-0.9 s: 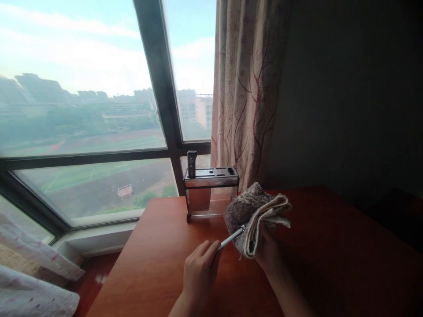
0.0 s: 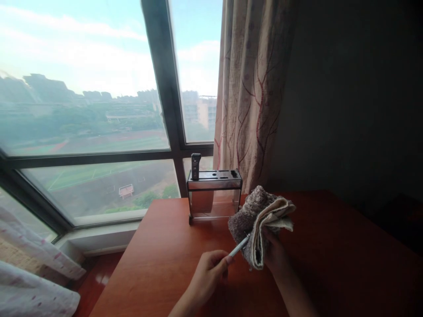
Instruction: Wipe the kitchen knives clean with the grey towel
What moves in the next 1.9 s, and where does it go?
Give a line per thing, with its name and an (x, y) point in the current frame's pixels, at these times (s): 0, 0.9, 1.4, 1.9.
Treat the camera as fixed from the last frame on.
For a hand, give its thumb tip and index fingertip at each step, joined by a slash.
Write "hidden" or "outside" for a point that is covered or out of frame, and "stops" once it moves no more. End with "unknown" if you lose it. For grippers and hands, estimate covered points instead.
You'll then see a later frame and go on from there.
left hand: (232, 255)/(234, 267) (228, 252)/(231, 266) (233, 261)/(234, 273) (235, 260)/(238, 276)
right hand: (261, 227)/(260, 221) (259, 225)/(259, 217) (269, 223)/(262, 220) unknown

